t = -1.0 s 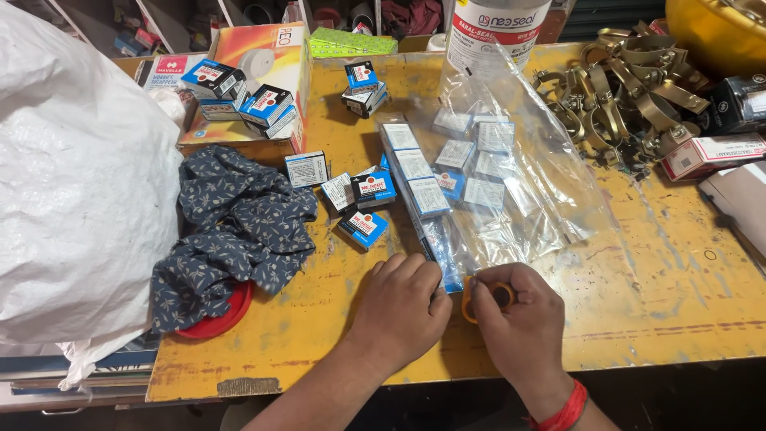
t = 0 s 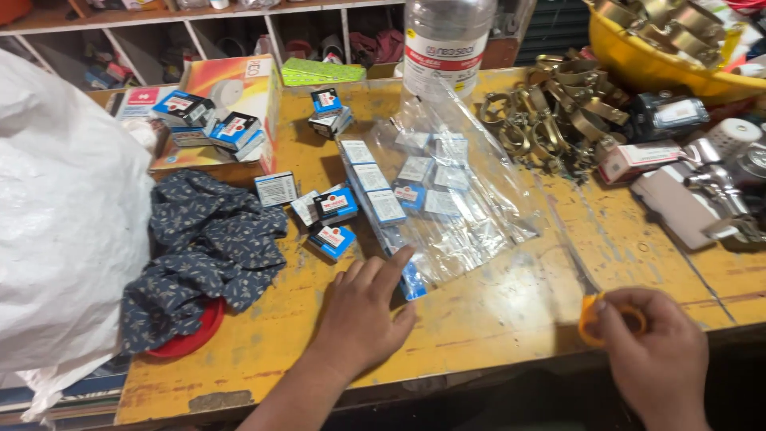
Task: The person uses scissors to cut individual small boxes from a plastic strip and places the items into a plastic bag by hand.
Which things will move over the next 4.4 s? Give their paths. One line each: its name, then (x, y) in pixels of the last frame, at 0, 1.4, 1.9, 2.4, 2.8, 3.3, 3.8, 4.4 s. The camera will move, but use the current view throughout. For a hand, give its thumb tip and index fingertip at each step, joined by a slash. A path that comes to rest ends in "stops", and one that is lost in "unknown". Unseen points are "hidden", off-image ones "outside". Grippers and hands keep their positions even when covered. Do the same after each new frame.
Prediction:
orange-handled scissors: (596, 304) (573, 293) stops
clear plastic bag with blue label card: (437, 192) (441, 67) (465, 63) (551, 90) (465, 213) (475, 209) (485, 247) (494, 238)
left hand: (411, 310)/(405, 249) (367, 143)/(368, 123) (368, 161)/(372, 144) (349, 168)/(354, 148) (333, 166)/(346, 162) (354, 180)/(352, 169) (351, 214)/(359, 205) (376, 212)/(385, 193)

